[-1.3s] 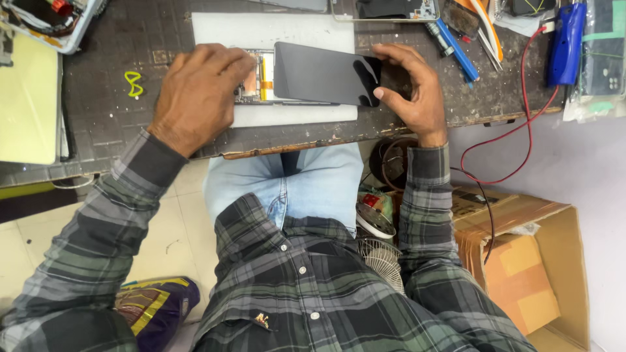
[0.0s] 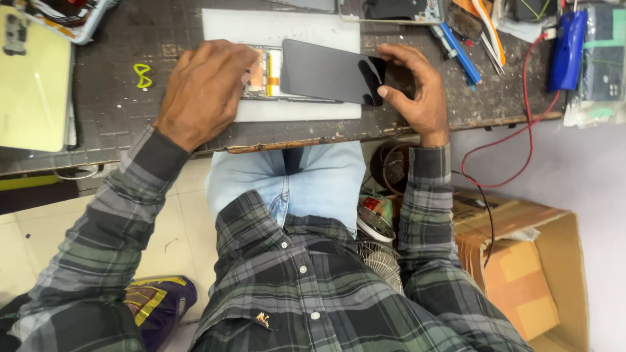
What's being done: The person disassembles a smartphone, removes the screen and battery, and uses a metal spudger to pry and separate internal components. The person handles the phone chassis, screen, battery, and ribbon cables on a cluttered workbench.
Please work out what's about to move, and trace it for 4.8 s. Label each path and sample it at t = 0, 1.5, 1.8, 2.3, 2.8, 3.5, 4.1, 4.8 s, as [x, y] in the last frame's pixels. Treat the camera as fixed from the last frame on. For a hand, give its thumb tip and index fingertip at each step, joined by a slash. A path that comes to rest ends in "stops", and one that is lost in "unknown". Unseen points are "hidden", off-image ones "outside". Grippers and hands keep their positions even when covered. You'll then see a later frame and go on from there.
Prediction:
left hand: [242, 80]/[252, 55] [279, 109]/[268, 46] [279, 110]/[266, 54] [277, 108]/[264, 41] stops

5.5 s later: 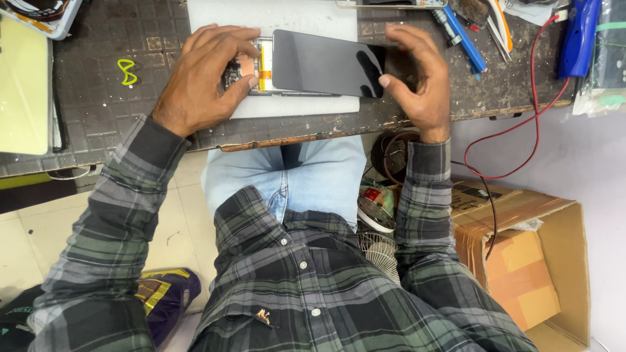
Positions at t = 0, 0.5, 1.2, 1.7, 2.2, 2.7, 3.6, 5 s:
left hand: [253, 80]/[251, 57] [262, 90]/[259, 40] [262, 88]/[263, 31] [259, 86]/[264, 39] [261, 88]/[262, 40] [260, 86]/[262, 41] [250, 80]/[259, 39] [252, 81]/[262, 26]
right hand: [384, 78]/[390, 33] [287, 123]/[299, 123] [281, 101]/[296, 109] stops

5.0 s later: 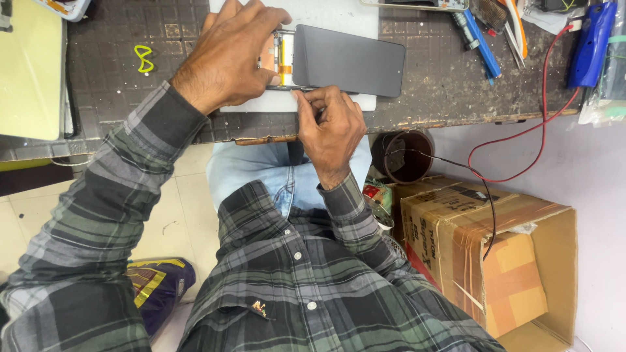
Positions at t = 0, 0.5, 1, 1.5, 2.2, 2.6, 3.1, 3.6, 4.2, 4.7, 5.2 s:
left hand: [268, 74]/[283, 19] [270, 78]/[283, 18] [269, 76]/[284, 19] [270, 77]/[283, 20] [274, 86]/[280, 19] [270, 75]/[266, 14] [187, 105]/[173, 99] [189, 108]/[189, 98] [204, 136]/[204, 124] [225, 149]/[212, 137] [241, 158]/[243, 161]
right hand: [296, 93]/[310, 102] [297, 94]/[309, 103] [297, 95]/[309, 104] [297, 95]/[309, 104] [298, 103]/[308, 108] [312, 107]/[319, 100] [417, 99]/[432, 93] [444, 84]/[447, 82] [439, 103]/[443, 99] [431, 102]/[434, 99] [421, 84]/[425, 80]

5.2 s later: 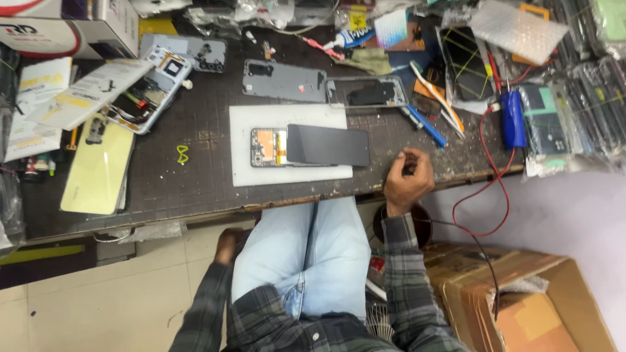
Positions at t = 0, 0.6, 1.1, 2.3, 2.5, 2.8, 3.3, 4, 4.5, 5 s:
left hand: [247, 220]/[248, 222] [270, 204]/[262, 198] [268, 203]/[263, 197] [267, 205]/[265, 200] [266, 203]/[265, 197] [267, 202]/[266, 195] [265, 203]/[265, 196] [231, 217]/[234, 208] [214, 231]/[212, 218] [221, 251]/[229, 229]
right hand: [403, 152]/[406, 150] [397, 146]/[399, 145] [403, 155]/[405, 151] [402, 157]/[403, 153] [403, 162]/[404, 158] [404, 160]/[405, 156] [403, 160]/[404, 156] [410, 152]/[412, 150] [411, 151]/[412, 149] [417, 148]/[418, 146]

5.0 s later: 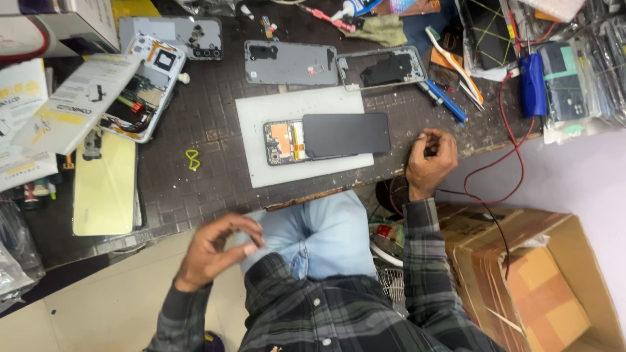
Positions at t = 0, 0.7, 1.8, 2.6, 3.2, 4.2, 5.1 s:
black phone display panel with silver back and orange ribbon cable: [346, 134] [346, 134] [346, 134] [346, 134] [346, 134] [331, 147] [325, 170]
left hand: [254, 248]/[259, 228] [274, 181]/[260, 138] [287, 185]/[266, 138] [287, 187]/[263, 138] [285, 186]/[263, 139] [284, 184]/[262, 136] [247, 161]/[250, 143]
right hand: [426, 137]/[428, 134] [413, 145]/[420, 140] [289, 146]/[284, 138] [286, 143]/[276, 139] [289, 163]/[286, 157] [330, 167]/[320, 136] [338, 178]/[321, 168]

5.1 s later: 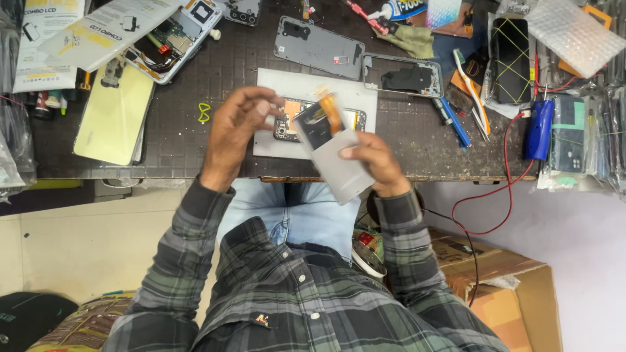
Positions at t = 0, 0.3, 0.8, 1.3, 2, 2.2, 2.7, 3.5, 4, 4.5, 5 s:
black phone display panel with silver back and orange ribbon cable: [333, 150] [310, 164] [308, 142] [325, 135] [345, 146] [344, 149] [332, 161] [404, 131] [384, 132] [319, 167] [316, 190]
white and yellow Combo LCD packaging sleeve: [110, 28] [110, 28] [110, 28] [110, 28] [114, 35] [100, 34] [259, 152] [289, 191] [305, 208] [315, 232] [314, 227]
left hand: [269, 110]/[273, 96] [286, 146]/[293, 145] [280, 143]/[269, 141] [304, 160]/[286, 169] [82, 51]/[110, 67] [79, 50]/[85, 51] [226, 157]/[229, 151] [289, 182]/[309, 151] [314, 216]/[318, 197] [310, 233]/[326, 219] [312, 224]/[323, 210]
right hand: [347, 154]/[332, 143] [321, 167]/[307, 158] [316, 174]/[337, 133] [314, 145]/[319, 138] [343, 150]/[344, 139] [341, 152]/[343, 140] [322, 166]/[319, 155] [396, 138]/[403, 124] [364, 150]/[367, 136] [310, 179]/[310, 171] [312, 196]/[312, 177]

